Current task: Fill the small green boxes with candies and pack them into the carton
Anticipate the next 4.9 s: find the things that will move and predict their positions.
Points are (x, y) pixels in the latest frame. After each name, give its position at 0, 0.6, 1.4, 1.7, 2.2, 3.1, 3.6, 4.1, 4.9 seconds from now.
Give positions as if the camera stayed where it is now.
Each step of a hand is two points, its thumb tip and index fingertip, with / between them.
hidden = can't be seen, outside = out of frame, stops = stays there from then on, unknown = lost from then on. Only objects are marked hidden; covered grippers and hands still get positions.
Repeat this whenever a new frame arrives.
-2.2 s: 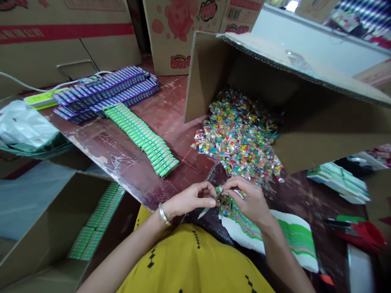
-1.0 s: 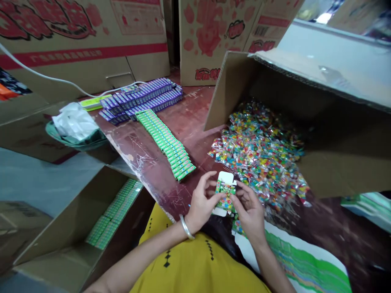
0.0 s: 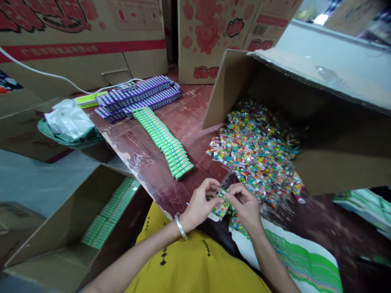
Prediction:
small green candy box: (221, 206) (226, 206) (222, 204) (229, 207) (223, 185) (229, 190) (227, 196) (226, 199) (221, 193)
left hand: (225, 202)/(221, 188) (228, 205)/(227, 189) (224, 199)/(224, 191) (226, 199)/(221, 196) (222, 198)/(221, 187) (228, 199)/(223, 179) (230, 204)/(226, 190) (227, 201)/(220, 186) (223, 193)/(217, 179)
right hand: (228, 194)/(231, 196) (230, 190)/(233, 197) (231, 196)/(225, 193) (238, 194)/(234, 186) (253, 182)/(257, 183) (235, 186)/(233, 179) (232, 191)/(227, 189) (227, 189)/(231, 189) (219, 209)/(223, 178)

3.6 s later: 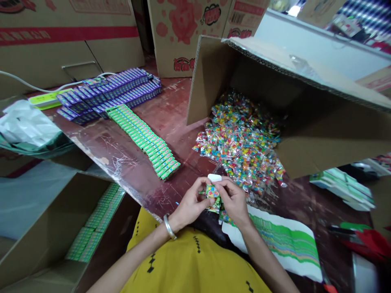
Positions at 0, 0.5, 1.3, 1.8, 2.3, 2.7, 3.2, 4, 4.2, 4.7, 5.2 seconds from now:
small green candy box: (213, 193) (211, 196) (206, 190) (186, 182) (177, 172) stops
small green candy box: (213, 200) (213, 200) (213, 200) (213, 200) (206, 197) (209, 200) (210, 190) (203, 194) (200, 190) (208, 200) (211, 191)
left hand: (216, 199)/(212, 186) (214, 197)/(207, 182) (209, 189)/(203, 175) (187, 185)/(186, 182) (191, 191)/(186, 177) (205, 210)/(204, 193) (214, 204)/(213, 185) (205, 193)/(213, 187) (205, 192)/(212, 183) (211, 200)/(216, 198) (212, 193)/(204, 173)
right hand: (218, 186)/(213, 185) (213, 185)/(217, 184) (207, 206)/(208, 174) (204, 202)/(207, 174) (221, 190)/(219, 184) (218, 193)/(220, 192) (226, 186)/(222, 182) (217, 195)/(213, 179) (215, 195)/(212, 179) (215, 205)/(212, 203) (218, 188)/(221, 176)

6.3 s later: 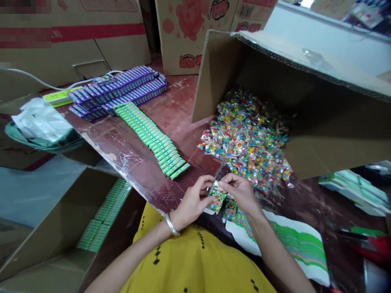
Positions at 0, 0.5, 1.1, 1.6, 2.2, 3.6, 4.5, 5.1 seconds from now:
small green candy box: (217, 198) (212, 200) (208, 185) (211, 186) (213, 187) (214, 193) (195, 177) (184, 175)
left hand: (217, 199)/(216, 181) (214, 194)/(210, 185) (212, 193)/(211, 184) (210, 191)/(213, 185) (214, 192)/(212, 176) (214, 197)/(214, 178) (188, 189)/(184, 175) (171, 188)/(168, 188)
right hand: (219, 183)/(222, 186) (224, 189)/(220, 183) (234, 175)/(231, 171) (234, 171)/(231, 174) (225, 178)/(223, 179) (217, 181)/(219, 183) (191, 189)/(201, 167) (180, 186)/(189, 159)

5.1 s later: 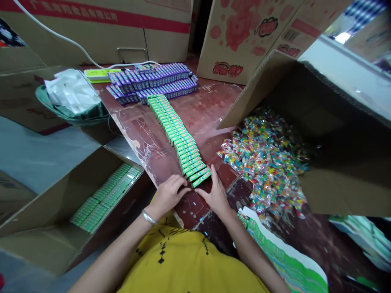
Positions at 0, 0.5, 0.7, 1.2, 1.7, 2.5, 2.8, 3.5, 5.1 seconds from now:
row of green candy boxes: (178, 138) (178, 138) (178, 138) (178, 138) (183, 139) (182, 140) (182, 140) (179, 141) (169, 132)
left hand: (190, 189)/(186, 188) (188, 188)/(182, 187) (191, 192)/(183, 185) (191, 175)/(174, 156) (191, 159)/(177, 149) (168, 147)/(158, 139) (174, 139)/(165, 131) (157, 138)/(148, 130) (144, 111)/(145, 100)
right hand: (197, 189)/(212, 165) (212, 176)/(218, 158) (220, 156)/(214, 144) (215, 148)/(200, 140) (217, 151)/(199, 143) (212, 138)/(198, 132) (200, 131)/(187, 127) (204, 127)/(192, 124) unknown

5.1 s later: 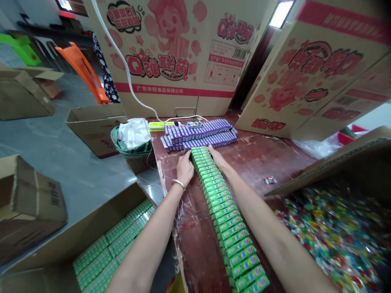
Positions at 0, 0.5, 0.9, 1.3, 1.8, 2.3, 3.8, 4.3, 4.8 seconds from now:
small green candy box: (200, 149) (198, 149) (199, 148) (199, 136) (258, 288) outside outside outside outside
left hand: (188, 161)/(191, 150) (186, 159)/(189, 149) (187, 160)/(191, 148) (189, 152)/(187, 137) outside/(235, 256) outside outside (230, 264)/(217, 258) outside

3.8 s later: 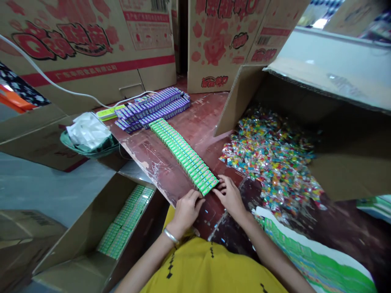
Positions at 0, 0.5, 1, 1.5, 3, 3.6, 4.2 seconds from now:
small green candy box: (211, 187) (210, 188) (210, 187) (210, 189) (210, 189) (217, 193) (221, 190)
row of green candy boxes: (183, 155) (183, 155) (183, 155) (183, 155) (188, 159) (192, 161) (197, 164)
left hand: (204, 202)/(204, 202) (184, 178)/(178, 180) (205, 197)/(200, 196) (182, 170)/(178, 171) (162, 121)/(159, 121) (164, 120)/(159, 122) (172, 124)/(166, 130)
right hand: (216, 190)/(218, 178) (215, 189)/(217, 180) (216, 189)/(215, 182) (217, 191)/(222, 178) (212, 180)/(215, 173) (218, 181)/(217, 172) (220, 177)/(218, 174)

